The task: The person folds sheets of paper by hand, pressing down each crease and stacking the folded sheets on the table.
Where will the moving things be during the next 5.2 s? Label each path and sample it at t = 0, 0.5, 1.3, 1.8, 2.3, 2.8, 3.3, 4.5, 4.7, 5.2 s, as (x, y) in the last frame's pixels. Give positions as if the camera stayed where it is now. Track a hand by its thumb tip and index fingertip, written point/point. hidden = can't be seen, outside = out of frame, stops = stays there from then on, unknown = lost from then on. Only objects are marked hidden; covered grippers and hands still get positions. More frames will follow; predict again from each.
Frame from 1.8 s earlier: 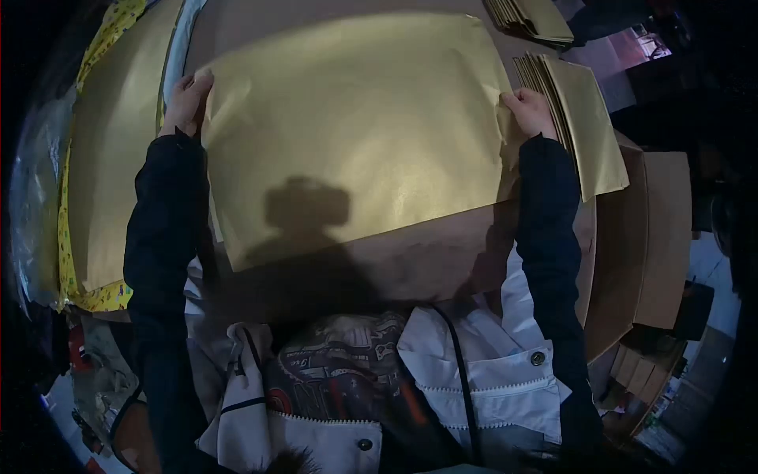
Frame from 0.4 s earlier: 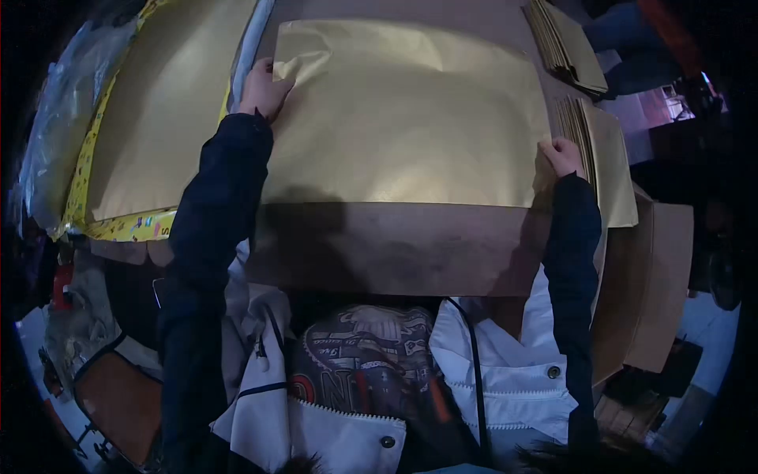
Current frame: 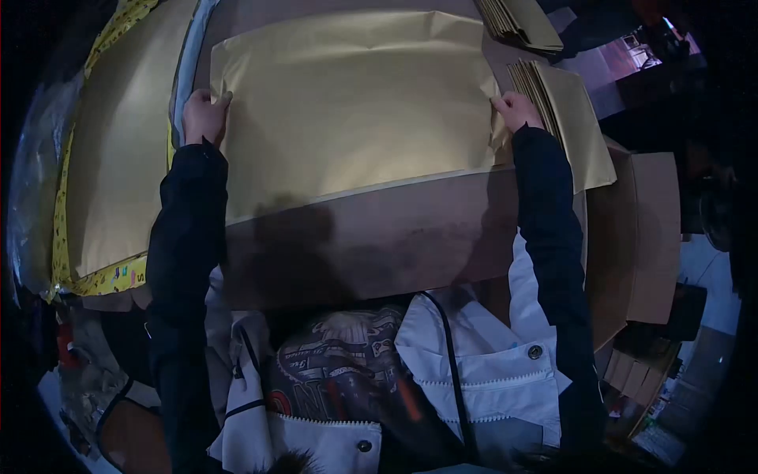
gold paper sheet: (358, 107) (365, 112) (361, 111) (342, 111) (337, 109) (335, 109) (345, 112) (338, 112) stops
left hand: (228, 94)/(209, 94) (224, 94)/(206, 97) (215, 106)/(203, 93) (220, 111)/(210, 98) (217, 113)/(208, 101) (215, 114)/(204, 101) stops

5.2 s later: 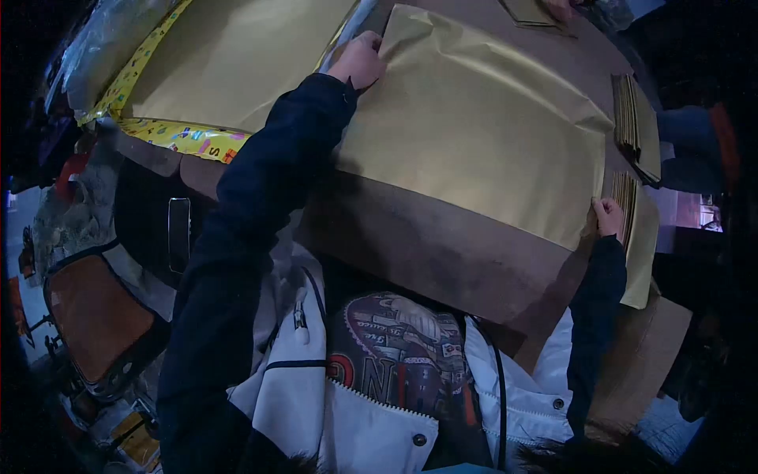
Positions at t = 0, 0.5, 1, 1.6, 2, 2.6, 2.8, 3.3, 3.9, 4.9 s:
gold paper sheet: (486, 124) (498, 137) (513, 146) (520, 149) (516, 147) (519, 146) (520, 146) (533, 152) (546, 158) (562, 161)
left hand: (384, 61)/(379, 39) (386, 63)/(392, 53) (420, 113)/(418, 81) (422, 109)/(418, 72) (424, 109)/(417, 72) (429, 110)/(428, 91) (435, 121)/(435, 100) (443, 147)/(452, 115) (512, 219)/(524, 203) (587, 133)/(593, 117)
right hand: (594, 199)/(596, 207) (592, 198)/(598, 202) (599, 206)/(601, 208) (603, 234)/(605, 230) (593, 223)/(597, 216) (595, 223)/(598, 215) (597, 222)/(599, 215) (541, 255)/(550, 247) (540, 245)/(554, 238) (544, 246)/(559, 235)

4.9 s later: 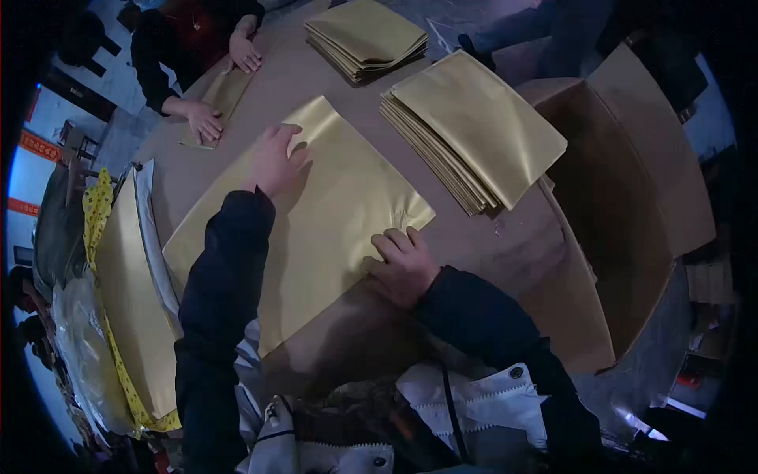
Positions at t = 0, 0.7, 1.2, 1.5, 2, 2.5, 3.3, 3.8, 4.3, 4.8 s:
gold paper sheet: (302, 219) (306, 208) (315, 211) (314, 211) (316, 211) (282, 243) (262, 257) (265, 247) (268, 248) (272, 240)
left hand: (304, 153)/(295, 133) (321, 100)/(311, 90) (318, 95)/(314, 94) (317, 93)/(314, 94) (318, 96)/(312, 88) (277, 277)/(266, 250) (289, 300)/(274, 272) (288, 287)/(272, 256) (222, 234)/(207, 216) (285, 173)/(266, 151)
right hand: (374, 282)/(371, 262) (375, 283)/(371, 261) (373, 280)/(371, 258) (372, 278)/(371, 257) (373, 279)/(370, 259) (373, 277)/(370, 258) (381, 271)/(372, 251) (238, 242)/(234, 214) (288, 136)/(295, 109) (283, 140)/(285, 119)

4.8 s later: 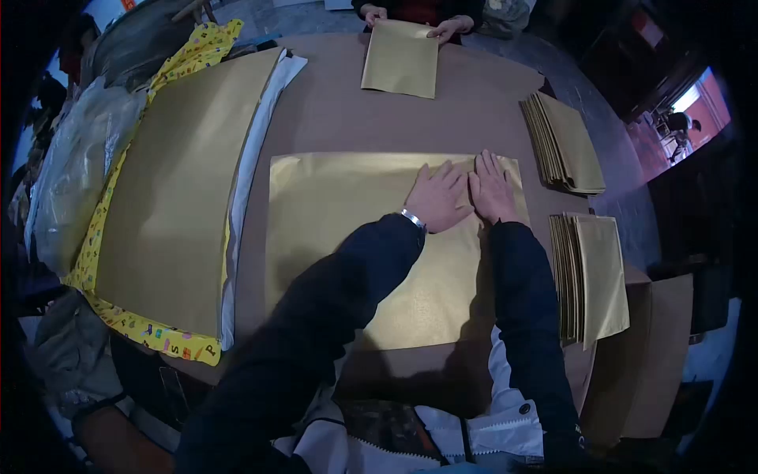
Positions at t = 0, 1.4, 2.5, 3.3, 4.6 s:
gold paper sheet: (393, 243) (399, 246) (394, 249) (389, 253) (407, 356)
left hand: (465, 206)/(458, 171) (309, 162)/(301, 145) (294, 150)/(289, 150) (277, 278)/(280, 271) (302, 300)/(300, 296)
right hand: (473, 174)/(481, 156) (498, 169)/(516, 156) (473, 213)/(495, 191) (476, 220)/(497, 199) (462, 418)/(461, 405)

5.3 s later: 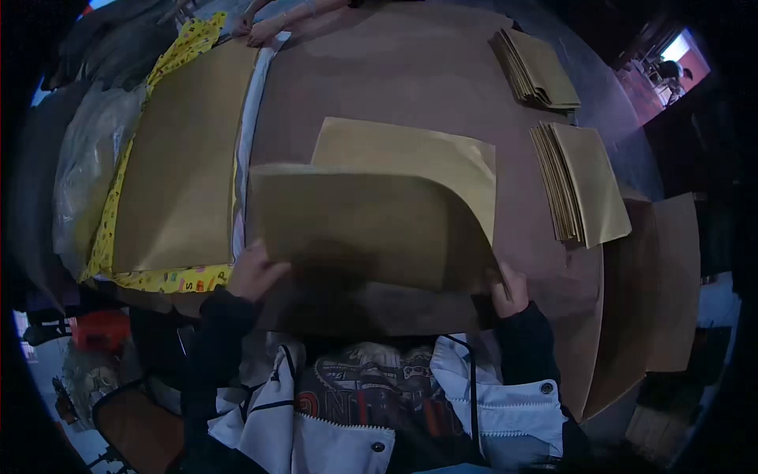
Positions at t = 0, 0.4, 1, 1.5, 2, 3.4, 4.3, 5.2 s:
gold paper sheet: (385, 207) (396, 199) (398, 194) (403, 188) (400, 188) (390, 187) (396, 187) (399, 185)
left hand: (286, 263)/(287, 252) (297, 218)/(292, 215) (333, 127)/(329, 118) (329, 122)/(327, 121) (329, 120)/(328, 117) (318, 124)/(309, 128) (318, 122)/(313, 120) (319, 122)/(313, 122)
right hand: (482, 275)/(485, 267) (486, 251)/(496, 236) (485, 246)/(494, 229) (484, 237)/(487, 228) (483, 234)/(485, 228) (483, 234)/(485, 226) (484, 235)/(486, 227) (489, 235)/(495, 224)

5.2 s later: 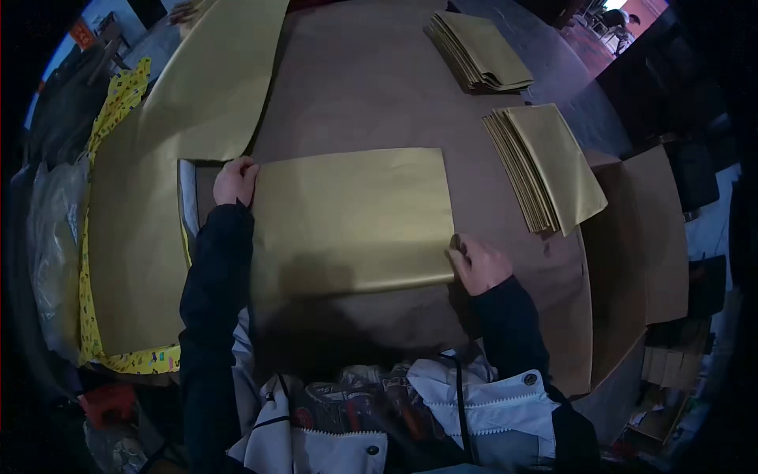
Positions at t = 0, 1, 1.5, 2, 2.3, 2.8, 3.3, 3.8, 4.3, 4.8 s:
gold paper sheet: (353, 219) (342, 218) (338, 223) (354, 225) (355, 221) (353, 228) (350, 228) (346, 231) (341, 233) (349, 232)
left hand: (256, 166)/(251, 166) (331, 191)/(315, 166) (308, 231)/(293, 194) (297, 285)/(287, 247) (284, 270)/(273, 236) (282, 268)/(271, 236) (420, 333)/(420, 288) (347, 337)/(325, 292) (257, 304)/(256, 285) (253, 299)/(251, 295)
right hand: (458, 251)/(462, 237) (330, 208)/(333, 171) (330, 208)/(333, 171) (287, 267)/(293, 221) (296, 316)/(289, 269) (401, 317)/(397, 274) (442, 310)/(448, 268) (444, 309)/(450, 268) (436, 310)/(449, 268) (346, 306)/(338, 280)

